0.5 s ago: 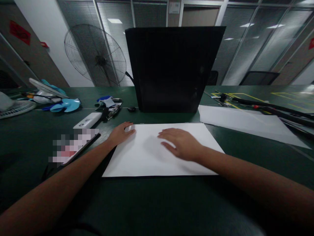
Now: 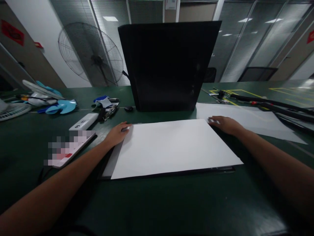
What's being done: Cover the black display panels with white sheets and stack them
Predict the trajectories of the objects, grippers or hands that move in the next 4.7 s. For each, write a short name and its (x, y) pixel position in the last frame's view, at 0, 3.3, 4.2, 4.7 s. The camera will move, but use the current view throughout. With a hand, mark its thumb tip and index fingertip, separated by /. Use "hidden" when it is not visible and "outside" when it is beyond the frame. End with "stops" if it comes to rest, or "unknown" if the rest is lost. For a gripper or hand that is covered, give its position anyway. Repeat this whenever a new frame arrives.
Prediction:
opaque white sheet: (172, 146) (166, 147) stops
left hand: (128, 130)/(131, 125) (133, 132)/(132, 124) (135, 135)/(133, 126) (133, 135)/(133, 125)

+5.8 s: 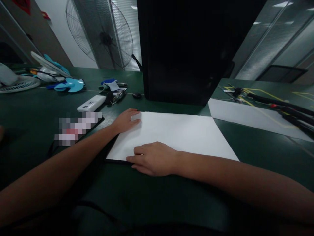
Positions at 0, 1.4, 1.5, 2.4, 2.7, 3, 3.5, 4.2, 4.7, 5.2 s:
black display panel: (176, 142) (176, 142) (176, 142) (176, 142) (176, 142) (176, 142) (176, 142) (176, 142) (180, 145) (189, 139)
opaque white sheet: (174, 138) (181, 139) (182, 141) (182, 141) (182, 141) (182, 141) (182, 141) (182, 141) (185, 138) (194, 123)
frosted translucent sheet: (256, 117) (256, 117) (256, 117) (263, 122) (224, 147) (182, 143) (178, 141) (177, 141) (181, 137) (190, 123)
left hand: (140, 120)/(140, 113) (140, 117)/(140, 115) (140, 117)/(140, 115) (140, 118)/(139, 114) (143, 116)/(142, 115) (146, 120)/(143, 114) (147, 120)/(143, 115) (145, 118)/(142, 115) (142, 112)/(142, 116) (136, 123)/(147, 116)
right hand: (133, 167)/(129, 159) (213, 119)/(209, 115) (218, 118)/(219, 111) (226, 113)/(231, 114) (178, 157)/(177, 151) (146, 179)/(142, 158) (172, 187)/(158, 154) unknown

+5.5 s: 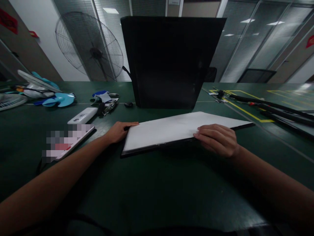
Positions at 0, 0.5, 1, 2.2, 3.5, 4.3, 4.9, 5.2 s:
black display panel: (177, 134) (213, 129) (241, 126) (212, 123) (170, 146) stops
opaque white sheet: (177, 128) (214, 121) (238, 117) (238, 114) stops
frosted translucent sheet: (177, 128) (208, 123) (238, 117) (238, 114) stops
glossy translucent sheet: hidden hidden hidden hidden (248, 134) (177, 145) (170, 146) (170, 145)
left hand: (129, 131)/(139, 124) (136, 127)/(137, 120) (136, 126)/(137, 121) (133, 120)/(137, 121) (139, 130)/(134, 119) (142, 135)/(136, 115) (138, 131)/(139, 126) (138, 131)/(137, 122)

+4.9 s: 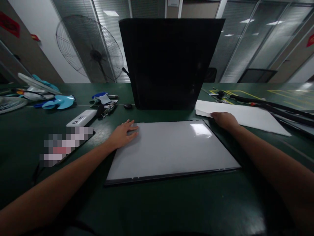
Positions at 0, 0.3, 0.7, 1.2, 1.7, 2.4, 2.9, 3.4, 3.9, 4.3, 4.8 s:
opaque white sheet: (239, 116) (239, 116) (239, 116) (239, 116) (239, 116) (239, 116) (239, 116) (239, 116) (239, 116) (239, 116) (254, 123)
frosted translucent sheet: (239, 116) (239, 116) (239, 116) (239, 116) (239, 116) (239, 116) (247, 127) (187, 151) (170, 150) stops
matte translucent sheet: hidden (238, 122) (213, 143) (171, 144) (171, 149) (169, 148) (169, 148) (169, 148) hidden hidden hidden
left hand: (137, 133)/(138, 128) (137, 133)/(136, 124) (137, 129)/(136, 124) (138, 129)/(135, 122) (135, 131)/(135, 123) (133, 131)/(138, 126) (133, 131)/(137, 124) (137, 129)/(135, 121) (138, 133)/(137, 126) stops
right hand: (212, 116)/(214, 115) (210, 116)/(214, 117) (182, 150)/(183, 148) (140, 192)/(147, 161) (128, 196)/(138, 161) (217, 116)/(218, 115) (215, 121)/(218, 122) (160, 182)/(155, 164) (157, 182)/(147, 161) (217, 119)/(218, 113) (232, 118)/(233, 119)

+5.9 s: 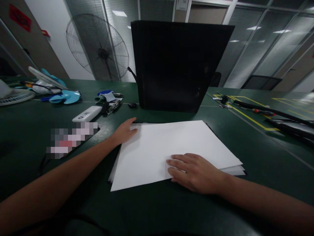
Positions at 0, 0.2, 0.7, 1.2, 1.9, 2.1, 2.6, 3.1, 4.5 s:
black display panel: hidden hidden hidden hidden (180, 146) (183, 137) (189, 134) (241, 140) (244, 129)
opaque white sheet: (173, 151) (172, 152) (174, 151) (175, 150) (180, 131) (184, 128) (189, 125) (237, 133) (244, 119)
left hand: (137, 129)/(137, 119) (136, 128)/(138, 121) (138, 128)/(138, 123) (140, 127)/(139, 125) (139, 129)/(141, 124) stops
right hand: (174, 180)/(168, 171) (172, 183)/(163, 170) (170, 183)/(161, 169) (170, 184)/(164, 167) (199, 148)/(196, 143) (200, 138)/(201, 133) (218, 131)/(216, 128) (284, 150)/(279, 142) (296, 128)/(292, 118)

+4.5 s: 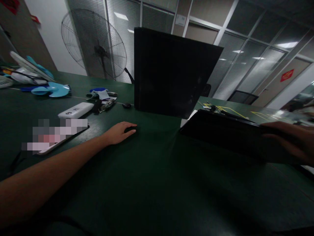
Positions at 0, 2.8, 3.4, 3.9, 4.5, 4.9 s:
black display panel: (228, 134) (184, 143) (159, 145) stops
glossy translucent sheet: hidden hidden (238, 140) (238, 143) (180, 139) (171, 145)
left hand: (135, 131)/(137, 126) (124, 114)/(130, 120) (138, 132)/(129, 134) (134, 127)/(132, 123) (136, 129)/(137, 121) (134, 134)/(137, 127)
right hand: (267, 135)/(264, 127) (203, 155)/(192, 155) (193, 126)/(194, 120) (207, 128)/(208, 128) (159, 162)/(157, 155) (192, 130)/(191, 122)

